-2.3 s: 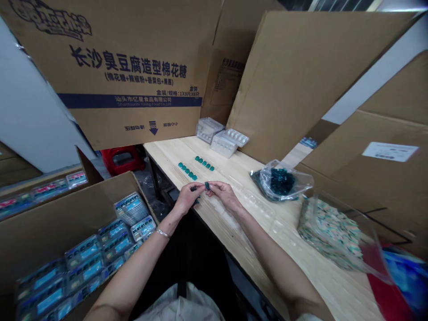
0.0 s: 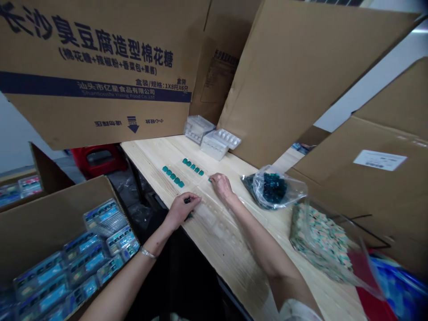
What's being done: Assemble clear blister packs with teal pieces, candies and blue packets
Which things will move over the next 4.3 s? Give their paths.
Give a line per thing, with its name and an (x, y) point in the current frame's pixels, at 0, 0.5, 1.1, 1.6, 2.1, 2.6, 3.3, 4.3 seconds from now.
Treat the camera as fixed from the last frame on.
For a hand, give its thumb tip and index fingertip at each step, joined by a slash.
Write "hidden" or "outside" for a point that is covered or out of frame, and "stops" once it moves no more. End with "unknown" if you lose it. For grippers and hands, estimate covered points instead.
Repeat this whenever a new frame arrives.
teal plastic piece: hidden hidden (209, 192) (211, 194) (214, 197) (212, 197) (211, 201) (214, 181)
handful of dark teal pieces: (187, 200) (188, 203) (197, 203) (200, 204) (202, 201) (205, 203) (203, 204) (192, 206)
left hand: (201, 199)/(199, 200) (191, 184)/(197, 188) (211, 196)/(209, 194) (212, 198)/(212, 202) (213, 200)/(213, 202) (212, 201)/(212, 204) (212, 204)/(213, 203) (199, 190)/(204, 194)
right hand: (211, 180)/(209, 182) (203, 189)/(201, 187) (214, 192)/(213, 191) (216, 198)/(211, 195) (218, 197)/(214, 198) (215, 203)/(209, 196) (215, 202)/(211, 200) (214, 182)/(213, 183)

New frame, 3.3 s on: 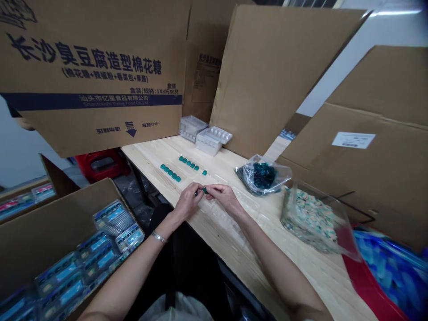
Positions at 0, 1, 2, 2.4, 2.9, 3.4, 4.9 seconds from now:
teal plastic piece: (205, 190) (209, 174) stops
teal plastic piece: hidden hidden (206, 187) (208, 189) (207, 188) (211, 188) (214, 179)
handful of dark teal pieces: (197, 192) (188, 195) (194, 193) (195, 192) (196, 203) (200, 202) (202, 200)
left hand: (205, 191)/(206, 190) (192, 180)/(198, 184) (205, 187)/(204, 186) (208, 189)/(206, 188) (206, 189)/(204, 189) (208, 188)/(206, 189) (201, 184)/(205, 188)
right hand: (207, 188)/(204, 188) (208, 175)/(208, 176) (209, 189)/(209, 183) (211, 190)/(211, 184) (212, 187)/(212, 183) (214, 187)/(213, 185) (205, 197)/(201, 193)

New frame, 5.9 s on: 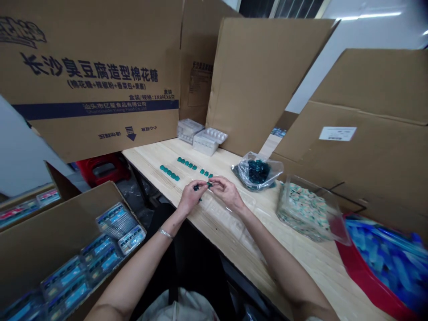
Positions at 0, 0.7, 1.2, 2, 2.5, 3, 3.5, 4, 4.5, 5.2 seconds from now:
teal plastic piece: (209, 185) (209, 185) (209, 184) (208, 187) (208, 188) (209, 189) (213, 186) (214, 177) (215, 178) hidden
handful of dark teal pieces: (197, 188) (197, 187) (198, 188) (199, 191) (201, 189) (200, 190) (197, 188) (191, 189) (190, 199) (198, 195)
right hand: (210, 188)/(209, 182) (214, 186)/(212, 181) (213, 186)/(214, 180) (212, 189)/(209, 184) (213, 192)/(206, 187) (212, 191)/(207, 186) (215, 186)/(213, 183) (212, 178)/(213, 179) stops

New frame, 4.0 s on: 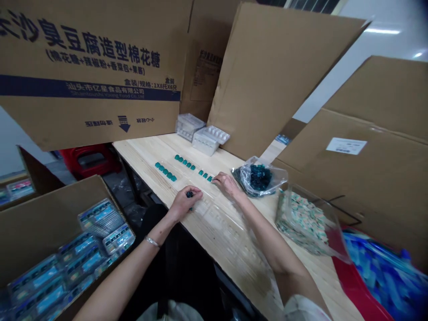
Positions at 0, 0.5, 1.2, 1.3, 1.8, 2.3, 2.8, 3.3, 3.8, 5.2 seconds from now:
teal plastic piece: hidden hidden hidden hidden hidden (209, 193) (214, 198) stops
handful of dark teal pieces: (189, 193) (188, 205) (196, 200) (199, 196) (196, 191) (196, 193) (199, 197) stops
left hand: (203, 193)/(200, 192) (199, 189)/(200, 191) (207, 187)/(205, 187) (208, 184)/(206, 186) (196, 176)/(200, 179) (199, 179)/(199, 181) (211, 193)/(209, 195) (212, 198)/(209, 197) (212, 198)/(210, 196) (212, 199)/(208, 200)
right hand: (212, 181)/(212, 182) (211, 183)/(212, 179) (214, 182)/(212, 182) (213, 182)/(211, 182) (205, 192)/(206, 189) (209, 197)/(211, 190) (214, 201)/(213, 193) (217, 201)/(216, 195) stops

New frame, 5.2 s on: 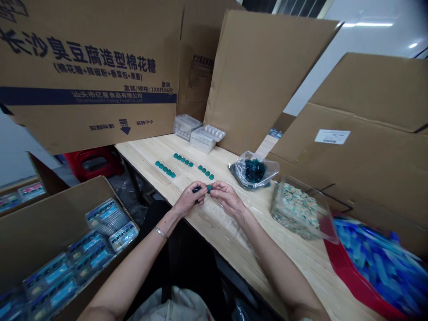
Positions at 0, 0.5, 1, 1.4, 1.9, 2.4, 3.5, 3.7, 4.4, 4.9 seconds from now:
teal plastic piece: (209, 188) (207, 186) (213, 184) (216, 179) stops
handful of dark teal pieces: (196, 190) (196, 191) (193, 191) (191, 195) (192, 193) (189, 193) (187, 194) (186, 194) stops
left hand: (207, 189)/(204, 191) (207, 189)/(203, 189) (205, 188)/(201, 187) (201, 188)/(199, 189) (195, 182)/(198, 185) (188, 182)/(192, 184) (195, 194)/(194, 183) (197, 194)/(196, 185) (194, 195)/(195, 188) (191, 193)/(192, 189)
right hand: (211, 193)/(213, 187) (211, 188)/(209, 184) (215, 187)/(215, 182) (217, 180)/(215, 178) (215, 181)/(214, 184) (191, 200)/(189, 195) (197, 189)/(194, 182) (197, 188)/(195, 182) (198, 191)/(194, 182) (196, 194)/(189, 187)

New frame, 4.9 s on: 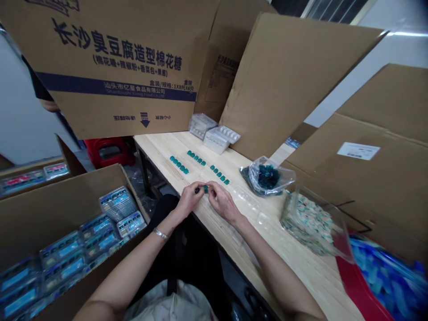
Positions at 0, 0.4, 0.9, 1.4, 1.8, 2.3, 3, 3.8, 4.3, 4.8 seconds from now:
teal plastic piece: (206, 189) (202, 193) (201, 176) (197, 177) stops
handful of dark teal pieces: (197, 190) (193, 194) hidden hidden hidden hidden (189, 188) (188, 187) (189, 190) (189, 197)
left hand: (205, 190)/(207, 187) (204, 193)/(204, 196) (196, 194)/(199, 195) (195, 193)/(198, 196) (194, 193)/(198, 196) (194, 194)/(197, 196) (188, 175)/(193, 175) (201, 185)/(201, 181) (200, 187)/(199, 185) (197, 193)/(201, 192)
right hand: (211, 192)/(205, 184) (204, 195)/(201, 192) (200, 175)/(199, 176) (196, 179)/(195, 179) (195, 177)/(197, 175) (200, 178)/(196, 179) (193, 190)/(192, 185) (204, 185)/(202, 182) (205, 185)/(204, 181) (208, 180)/(207, 178)

